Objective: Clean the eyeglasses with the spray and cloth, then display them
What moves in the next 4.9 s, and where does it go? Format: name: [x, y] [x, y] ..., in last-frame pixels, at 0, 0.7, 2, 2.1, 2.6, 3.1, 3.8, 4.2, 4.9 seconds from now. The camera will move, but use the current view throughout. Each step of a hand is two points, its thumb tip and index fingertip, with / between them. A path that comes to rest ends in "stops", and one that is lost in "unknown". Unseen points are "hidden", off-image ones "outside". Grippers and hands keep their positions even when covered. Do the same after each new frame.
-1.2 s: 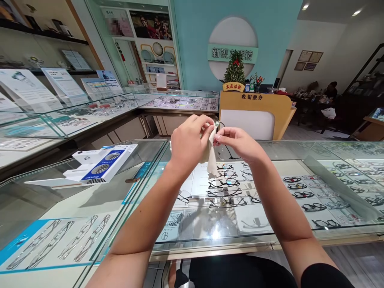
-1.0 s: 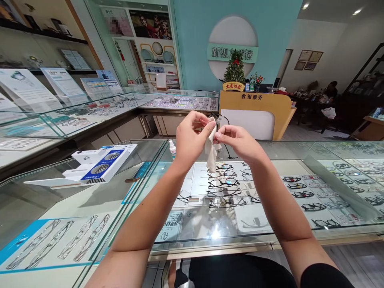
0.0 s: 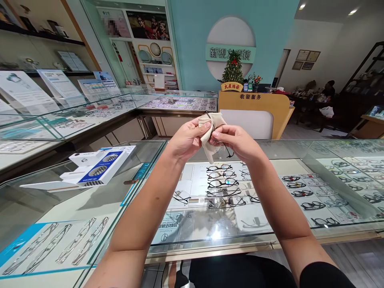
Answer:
beige cleaning cloth: [210, 134] [212, 133] [211, 144] [214, 147] [214, 150] [217, 147] [220, 141] [220, 142] [217, 143]
black-framed eyeglasses: [215, 128] [216, 125] [226, 121] [225, 119] [224, 120] [230, 116] [232, 116] [230, 115] [229, 115]
left hand: [216, 123]/[216, 124] [220, 122]/[221, 123] [215, 125]/[215, 136] [220, 128]/[219, 139] [228, 127]/[222, 140] [232, 127]/[215, 137] [230, 130]/[221, 132] [232, 132]/[228, 134] [235, 139]/[228, 128]
right hand: [211, 134]/[214, 139] [212, 132]/[214, 136] [223, 117]/[224, 124] [224, 116]/[224, 124] [219, 116]/[221, 125] [227, 112]/[228, 123] [230, 109]/[229, 119] [227, 111]/[229, 121] [226, 111]/[229, 122]

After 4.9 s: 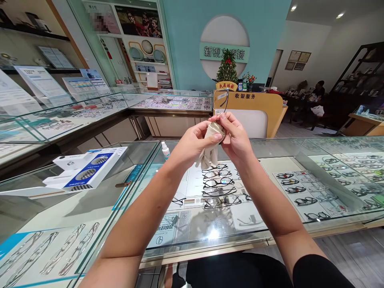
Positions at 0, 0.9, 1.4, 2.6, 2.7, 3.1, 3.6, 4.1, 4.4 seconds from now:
beige cleaning cloth: [211, 143] [214, 142] [215, 144] [195, 146] [187, 149] [189, 126] [178, 122] [169, 119] [171, 120]
black-framed eyeglasses: [222, 114] [220, 113] [224, 114] [238, 106] [236, 108] [212, 127] [208, 114] [203, 106] [209, 104]
left hand: [228, 138]/[222, 128] [230, 127]/[223, 133] [225, 130]/[224, 134] [201, 120]/[199, 127] [201, 120]/[188, 133] [220, 142]/[208, 108] [207, 122]/[193, 101] [197, 113]/[181, 99] [199, 114]/[182, 98]
right hand: [219, 110]/[222, 121] [216, 110]/[218, 122] [221, 109]/[221, 120] [239, 100]/[236, 113] [237, 103]/[236, 116] [221, 130]/[229, 142] [227, 114]/[228, 109] [221, 118]/[226, 102] [228, 116]/[231, 99]

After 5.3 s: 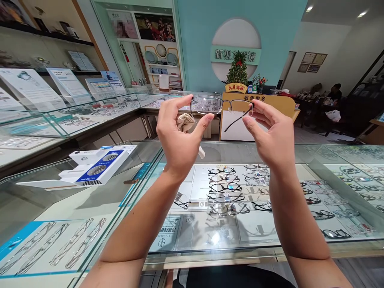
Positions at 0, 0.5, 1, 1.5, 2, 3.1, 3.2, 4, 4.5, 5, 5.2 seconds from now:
black-framed eyeglasses: [223, 105] [223, 106] [223, 106] [225, 102] [223, 100] [224, 100] [223, 99] [219, 99] stops
left hand: [214, 114]/[196, 99] [216, 118]/[197, 100] [215, 118]/[195, 98] [212, 114]/[195, 97] [209, 113]/[191, 95] [211, 113]/[191, 92] [210, 112]/[192, 90] [210, 122]/[178, 89] [211, 122]/[179, 90] [210, 117]/[178, 89] [211, 120]/[177, 90]
right hand: [242, 117]/[246, 99] [242, 119]/[244, 103] [239, 119]/[241, 105] [244, 115]/[247, 97] [245, 114]/[247, 94] [246, 115]/[252, 87] [246, 116]/[254, 82] [242, 118]/[246, 89] [237, 118]/[244, 90] [241, 117]/[247, 85] [260, 109]/[253, 86]

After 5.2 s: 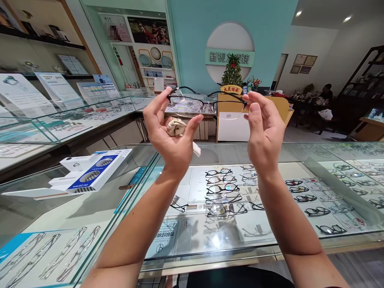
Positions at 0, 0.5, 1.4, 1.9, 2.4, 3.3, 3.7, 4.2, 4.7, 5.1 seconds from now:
beige cleaning cloth: [176, 128] [179, 128] [183, 128] [184, 129] [195, 134] [184, 134] [196, 138] stops
black-framed eyeglasses: [209, 102] [212, 103] [213, 105] [214, 108] [217, 116] [234, 121] [287, 178] [269, 200] [265, 199] [264, 199]
left hand: [205, 122]/[169, 94] [205, 122]/[173, 94] [210, 124]/[178, 93] [211, 124]/[177, 92] [224, 135]/[205, 100] [213, 130]/[202, 104] [218, 134]/[214, 127] [218, 137]/[213, 135] [217, 138]/[212, 137] [217, 139]/[212, 138]
right hand: [251, 110]/[244, 89] [244, 108]/[236, 94] [243, 109]/[233, 93] [250, 106]/[235, 105] [227, 125]/[227, 130] [240, 127]/[241, 129] [284, 167]/[283, 168] [274, 190]/[275, 191] [270, 187]/[273, 192] [269, 186]/[273, 193]

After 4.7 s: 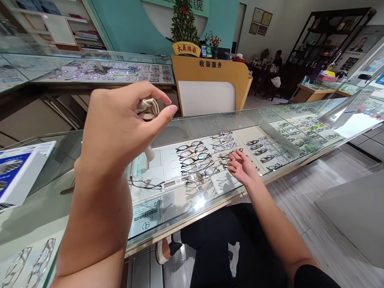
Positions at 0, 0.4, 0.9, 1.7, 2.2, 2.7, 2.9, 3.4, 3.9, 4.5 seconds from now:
beige cleaning cloth: [148, 110] [149, 109] [148, 109] [147, 112] [152, 123] [153, 153] [152, 154] [144, 157] stops
thin metal-framed eyeglasses with tag: [223, 142] [223, 142] [223, 142] [221, 141] [233, 127] [198, 115] [182, 124] [177, 141] [170, 141] [169, 136]
left hand: [175, 109]/[169, 108] [175, 110]/[170, 109] [175, 110]/[169, 111] [180, 115]/[172, 117] [155, 116]/[160, 85] [157, 140]/[149, 132] [169, 137]/[168, 133] [186, 147]/[183, 147] [178, 144]/[174, 145] [156, 134]/[158, 135]
right hand: [234, 150]/[237, 153] [233, 149]/[236, 154] [232, 149]/[235, 155] [230, 131]/[231, 133] [235, 112]/[236, 119] [209, 88]/[212, 109] [197, 100]/[201, 121] [191, 122]/[197, 139] [181, 136]/[187, 140] [182, 140]/[186, 142]

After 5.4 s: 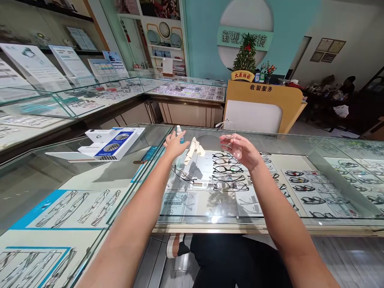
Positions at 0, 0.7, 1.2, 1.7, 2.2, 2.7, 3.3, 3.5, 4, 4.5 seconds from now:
thin metal-framed eyeglasses with tag: [227, 136] [229, 133] [224, 137] [216, 142] [212, 146] [222, 138] stops
small white spray bottle: [179, 134] [181, 121] [197, 137] [200, 142] [203, 145] [207, 146] [174, 137] stops
left hand: [190, 143]/[185, 132] [191, 132]/[188, 126] [202, 141]/[203, 133] [201, 131]/[203, 142] [205, 135]/[205, 145] [214, 142]/[210, 152] [179, 143]/[176, 140] [179, 144]/[175, 140] [199, 149]/[198, 147] [195, 144]/[192, 138]
right hand: [230, 139]/[232, 143] [232, 138]/[232, 140] [225, 139]/[227, 142] [216, 143]/[218, 147] [213, 145]/[215, 150] [222, 138]/[224, 141] stops

